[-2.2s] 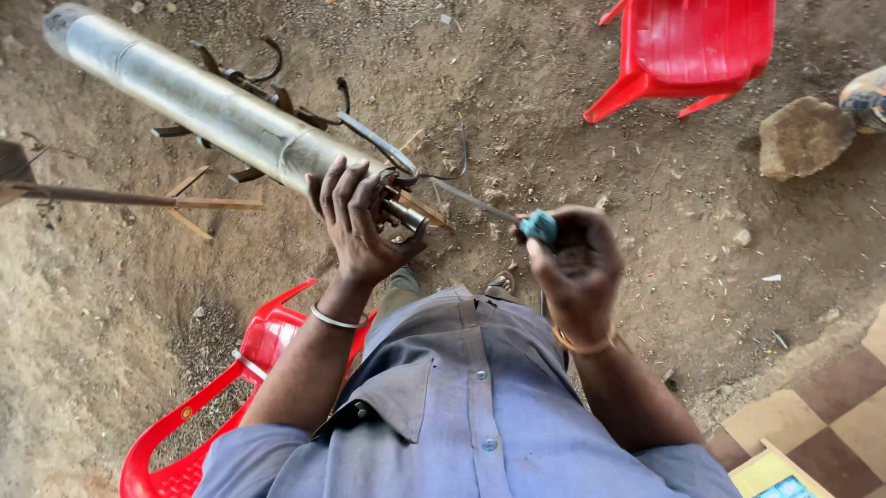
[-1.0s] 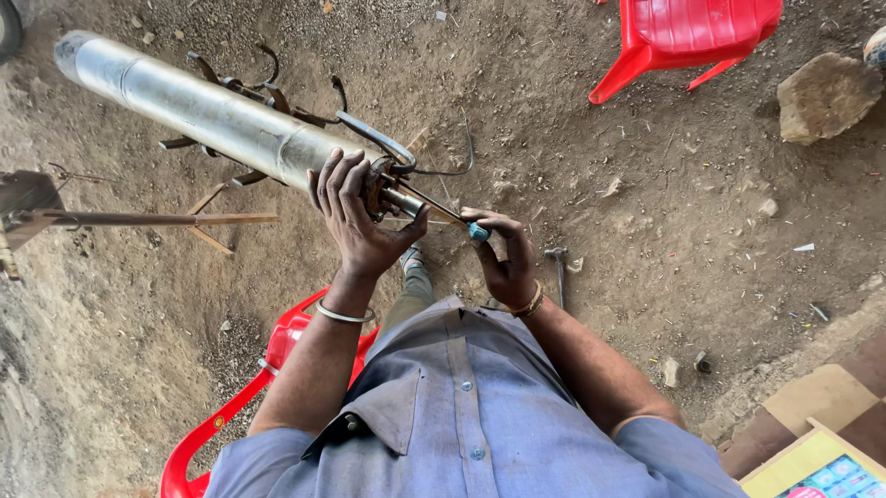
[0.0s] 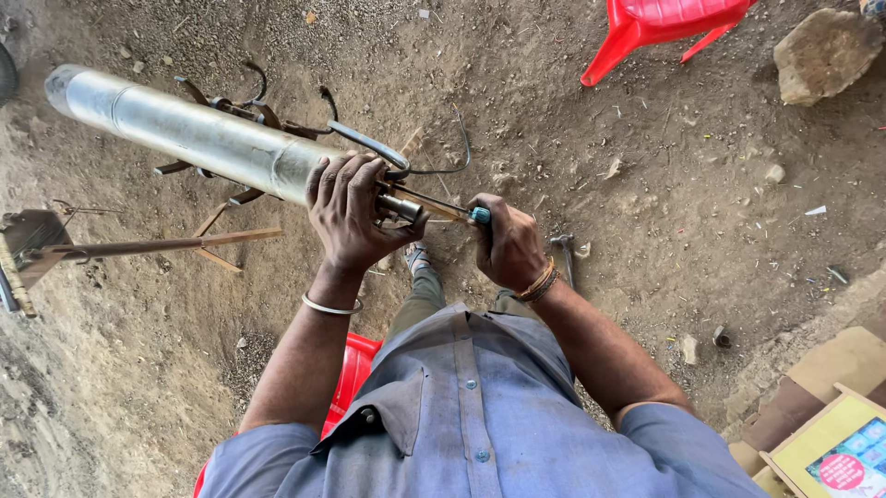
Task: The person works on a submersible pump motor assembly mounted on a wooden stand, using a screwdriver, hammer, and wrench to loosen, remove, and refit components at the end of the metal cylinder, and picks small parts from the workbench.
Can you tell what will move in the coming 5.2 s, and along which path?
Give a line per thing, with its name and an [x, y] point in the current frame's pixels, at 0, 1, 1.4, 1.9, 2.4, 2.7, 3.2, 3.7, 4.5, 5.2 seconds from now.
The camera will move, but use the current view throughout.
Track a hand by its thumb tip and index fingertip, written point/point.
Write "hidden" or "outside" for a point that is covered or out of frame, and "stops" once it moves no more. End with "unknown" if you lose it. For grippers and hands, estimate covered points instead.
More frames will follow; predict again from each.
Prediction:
teal T-handle hex driver: [457, 209] [467, 198] [473, 192] [482, 188] [495, 196] [503, 202] [508, 205] [509, 214] [509, 213] [564, 232]
steel cylindrical pump motor: [219, 142] [228, 135] [228, 128] [231, 128] [243, 121] [244, 121] [247, 118] [250, 113] [248, 116] [255, 122]
left hand: [427, 210]/[379, 162] [435, 227]/[367, 157] [412, 203]/[371, 148] [400, 196]/[404, 143] [399, 214]/[431, 138] [429, 206]/[415, 126] [427, 164]/[426, 126] [418, 196]/[432, 130] [422, 191]/[410, 98] [427, 383]/[446, 367]
right hand: [475, 216]/[476, 203] [478, 216]/[477, 192] [484, 199]/[485, 182] [492, 189]/[494, 181] [509, 181]/[498, 196] [515, 187]/[503, 201] [534, 178]/[517, 200] [534, 183]/[515, 207] [531, 197]/[516, 206] [575, 218]/[572, 227]

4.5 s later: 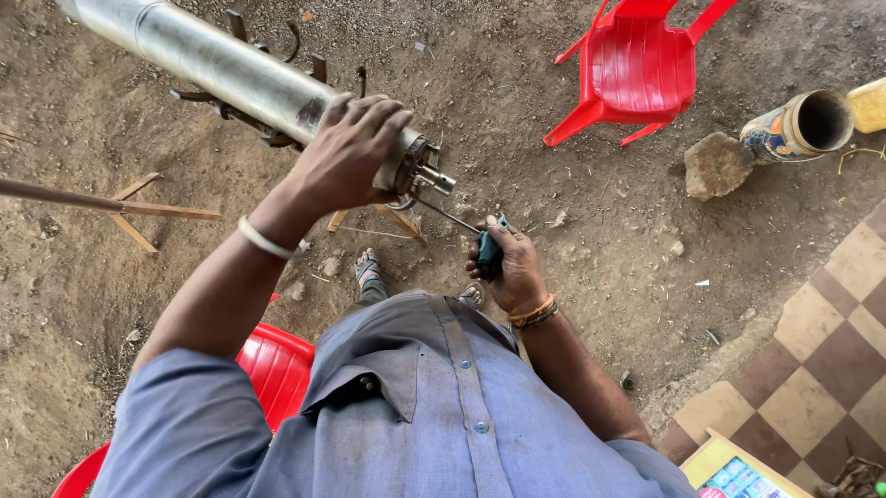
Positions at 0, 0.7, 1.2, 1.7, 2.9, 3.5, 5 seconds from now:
teal T-handle hex driver: [473, 232] [515, 260] [530, 298] [511, 444] outside [590, 468] [454, 323]
steel cylindrical pump motor: [249, 80] [276, 38] stops
left hand: [401, 194]/[410, 107] [379, 376]/[400, 363] [393, 355]/[402, 333] [429, 429]/[442, 410] outside [580, 479]/[577, 474] [459, 338]/[453, 328]
right hand: [496, 221]/[481, 227] [527, 249]/[522, 256] [534, 290]/[530, 299] [496, 440]/[504, 433] outside outside [534, 355]/[537, 353]

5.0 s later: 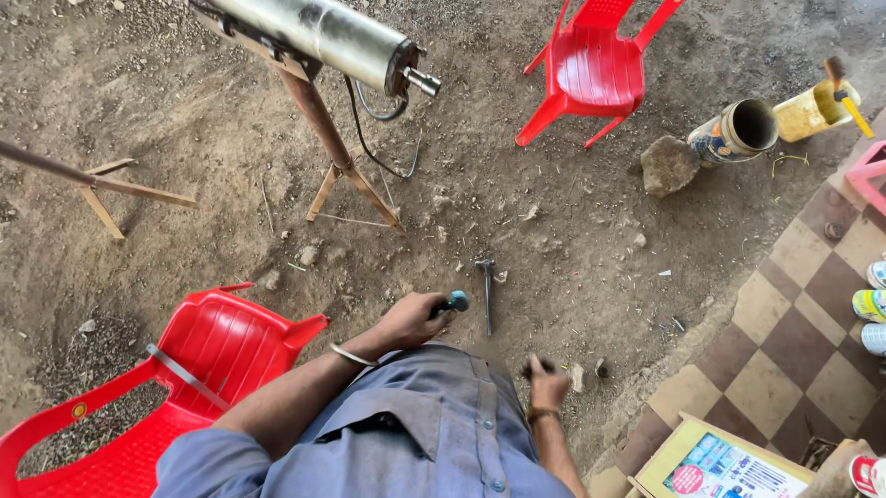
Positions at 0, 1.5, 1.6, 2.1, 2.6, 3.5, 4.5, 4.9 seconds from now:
teal T-handle hex driver: [448, 303] [350, 149] [349, 147] [341, 155] [338, 165] [346, 178] [341, 167] [339, 152]
left hand: [454, 317]/[447, 311] [368, 161]/[369, 162] [369, 157]/[368, 161] [359, 167]/[357, 170] [357, 177]/[355, 177] [363, 191]/[357, 189] [356, 176]/[358, 181] [356, 158]/[358, 157]
right hand: [531, 344]/[534, 342] [410, 55]/[401, 39] [409, 55]/[398, 39] [401, 52]/[390, 38] [401, 53]/[395, 41] [411, 53]/[397, 52] [406, 68]/[393, 67] [398, 60]/[393, 44]

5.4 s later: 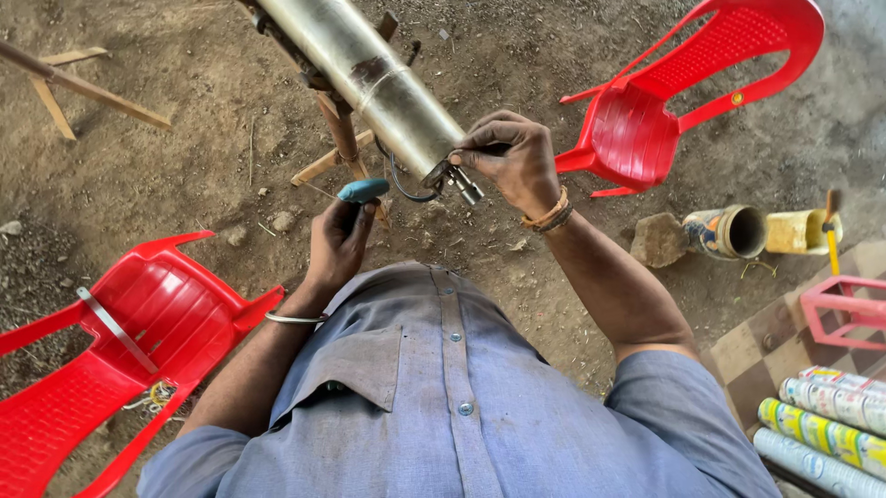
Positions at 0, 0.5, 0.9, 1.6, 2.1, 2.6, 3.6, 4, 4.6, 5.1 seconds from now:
teal T-handle hex driver: [353, 194] [349, 188] outside hidden hidden hidden [477, 114] [494, 126] [496, 129] [499, 133]
ball-peen hammer: hidden hidden [457, 310] [457, 310] [458, 300] [453, 307] [491, 366] [470, 305] [456, 314] [452, 315]
left hand: [371, 208]/[374, 192] [367, 199]/[366, 177] [364, 79]/[384, 49] unknown
right hand: [453, 161]/[461, 145] [531, 182]/[531, 180] [505, 303]/[500, 305] [464, 344]/[461, 350] [474, 300]/[482, 303] [467, 292]/[459, 300] [501, 343]/[497, 339] [486, 260]/[465, 265] [477, 237]/[449, 248] [471, 231]/[445, 245]

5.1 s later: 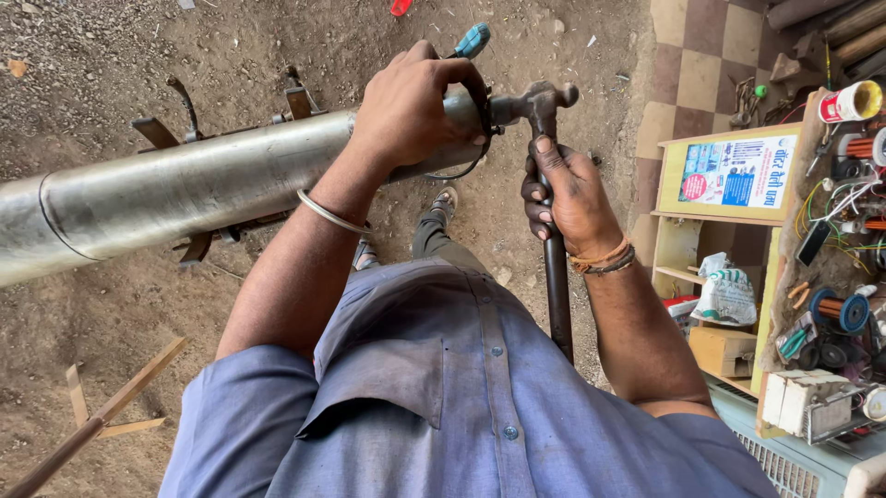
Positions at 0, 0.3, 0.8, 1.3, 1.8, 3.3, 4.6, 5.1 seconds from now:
ball-peen hammer: [548, 194] [552, 194] [549, 192] [543, 193] [545, 193] [559, 188] [556, 190] [593, 193]
left hand: [477, 144]/[479, 97] [478, 141]/[475, 83] [480, 140]/[461, 79] [480, 134]/[452, 82] [480, 136]/[455, 77] [483, 138]/[461, 77] [484, 136]/[466, 77] [483, 120]/[459, 57]
right hand: [547, 141]/[532, 171] [545, 139]/[535, 170] [541, 138]/[533, 169] [538, 140]/[533, 171] [544, 137]/[538, 171] [550, 137]/[541, 170] [550, 140]/[540, 172] [595, 149]/[578, 178]

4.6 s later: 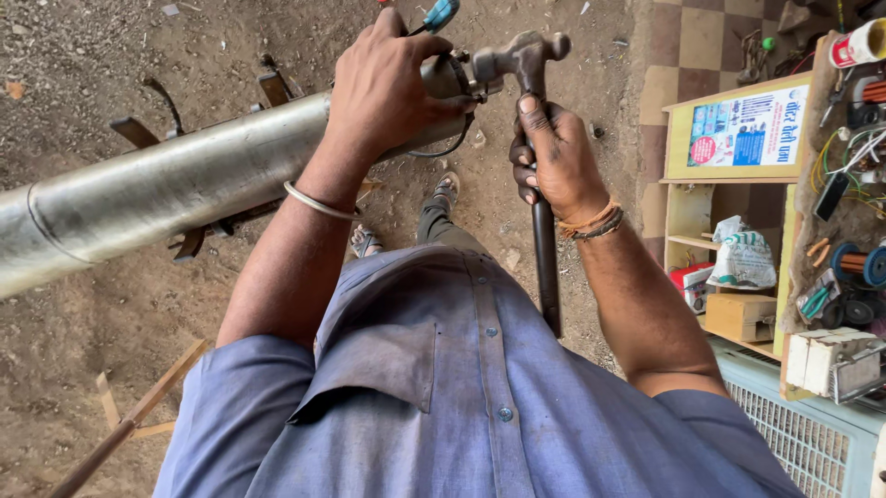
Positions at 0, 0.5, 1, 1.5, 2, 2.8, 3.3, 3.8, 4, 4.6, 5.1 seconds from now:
teal T-handle hex driver: [432, 21] [439, 9] [552, 78] [505, 41] [502, 39] [506, 25] stops
ball-peen hammer: [537, 152] [575, 153] [602, 204] [650, 141] [629, 94] [573, 70] [551, 78] [547, 65] [553, 59] stops
left hand: [464, 106]/[440, 45] [460, 89]/[428, 23] [550, 93]/[531, 66] [502, 52]/[488, 41] [494, 47]/[486, 38] [494, 43]/[485, 33] [493, 38]/[480, 28] [492, 43]/[484, 27] [492, 41]/[485, 25] [498, 40]/[488, 28] [490, 44]/[485, 29]
right hand: [528, 101]/[523, 138] [577, 107]/[563, 140] [611, 166]/[594, 187] [656, 105]/[634, 132] [633, 75]/[613, 89] [580, 58]/[560, 65] [565, 65]/[538, 71] [564, 51]/[540, 60] [571, 42]/[546, 54] [574, 38]/[546, 53] [569, 44]/[541, 61]

